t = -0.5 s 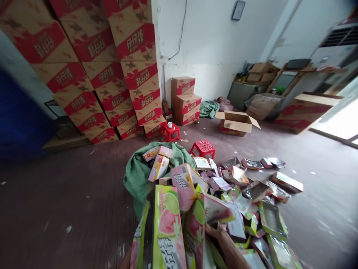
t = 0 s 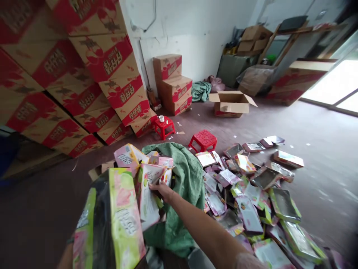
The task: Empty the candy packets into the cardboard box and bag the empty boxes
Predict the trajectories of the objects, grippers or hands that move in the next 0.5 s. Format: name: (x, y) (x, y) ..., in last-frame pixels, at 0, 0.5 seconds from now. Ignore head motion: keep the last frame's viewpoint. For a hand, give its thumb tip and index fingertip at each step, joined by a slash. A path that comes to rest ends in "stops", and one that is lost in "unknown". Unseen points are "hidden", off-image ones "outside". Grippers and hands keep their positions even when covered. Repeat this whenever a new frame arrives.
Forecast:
bunch of empty candy boxes: (120, 215) (165, 194)
right hand: (150, 186)/(150, 186) (179, 183)/(180, 182)

